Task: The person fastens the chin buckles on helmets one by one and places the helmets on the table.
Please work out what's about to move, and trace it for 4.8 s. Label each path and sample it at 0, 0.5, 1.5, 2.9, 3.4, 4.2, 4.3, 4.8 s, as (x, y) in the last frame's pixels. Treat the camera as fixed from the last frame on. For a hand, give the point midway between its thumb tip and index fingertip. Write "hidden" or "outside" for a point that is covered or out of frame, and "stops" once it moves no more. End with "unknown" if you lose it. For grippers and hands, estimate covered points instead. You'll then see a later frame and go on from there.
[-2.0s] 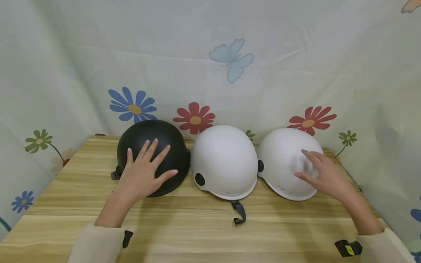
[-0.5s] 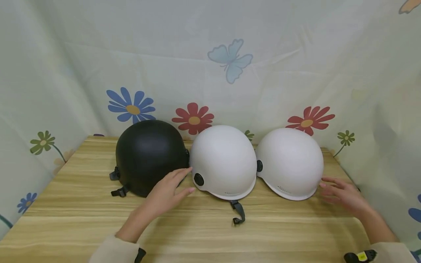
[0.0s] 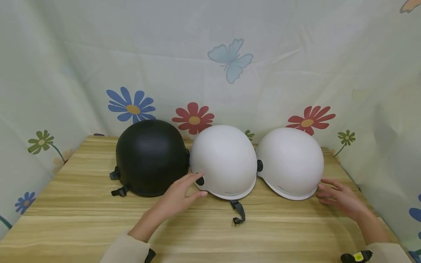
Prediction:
left hand: (202, 182) (213, 186) (238, 189) (252, 187) (258, 185) (267, 184) (268, 184) (272, 179)

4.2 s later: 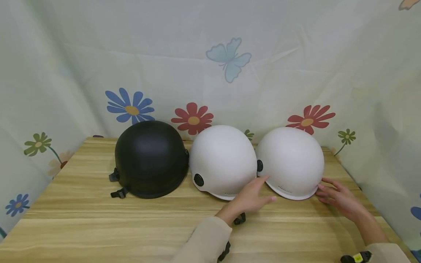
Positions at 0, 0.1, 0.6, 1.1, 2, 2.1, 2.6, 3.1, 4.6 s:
left hand: (267, 184) (268, 184) (272, 179) (274, 181) (275, 181) (275, 180) (270, 176) (270, 172) (276, 165)
right hand: (313, 181) (313, 180) (313, 180) (313, 179) (318, 176) (319, 174) (321, 165) (321, 160) (321, 157)

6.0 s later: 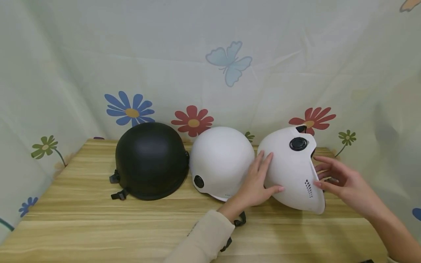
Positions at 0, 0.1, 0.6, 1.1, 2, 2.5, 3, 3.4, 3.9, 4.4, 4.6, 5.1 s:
white helmet with black chin strap: (291, 169) (291, 169) (290, 168) (290, 168) (294, 165) (296, 166) (298, 166) (299, 167) (300, 169) stops
left hand: (272, 168) (271, 168) (276, 171) (276, 173) (269, 170) (270, 167) (269, 166) (267, 168) (263, 169) (262, 170) stops
right hand: (307, 169) (306, 171) (307, 173) (306, 175) (292, 187) (289, 190) (287, 192) (285, 194) (288, 191) (312, 172) (320, 166) (331, 157)

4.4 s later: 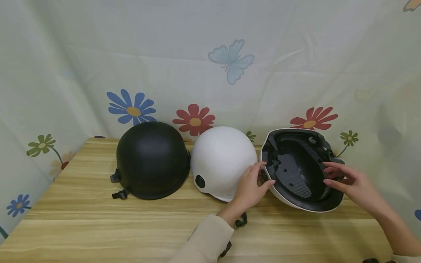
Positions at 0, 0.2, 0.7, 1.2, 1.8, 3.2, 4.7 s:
right hand: (315, 171) (323, 166) (334, 157) (329, 156) (328, 155) (334, 160) (346, 172)

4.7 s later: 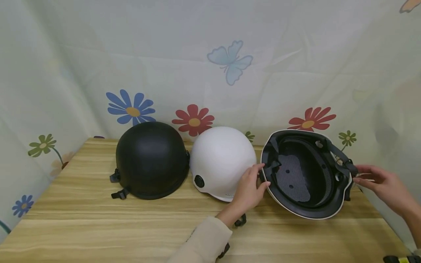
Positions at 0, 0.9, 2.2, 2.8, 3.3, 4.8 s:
right hand: (344, 171) (349, 176) (339, 171) (331, 178) (327, 182) (328, 200)

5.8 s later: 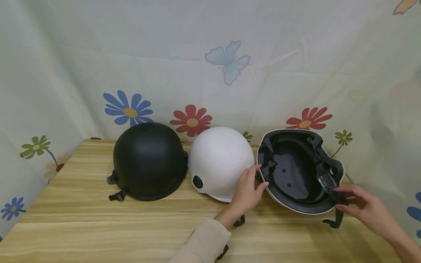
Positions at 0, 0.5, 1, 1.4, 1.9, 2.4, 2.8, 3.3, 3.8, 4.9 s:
right hand: (327, 196) (335, 181) (319, 183) (308, 185) (305, 188) stops

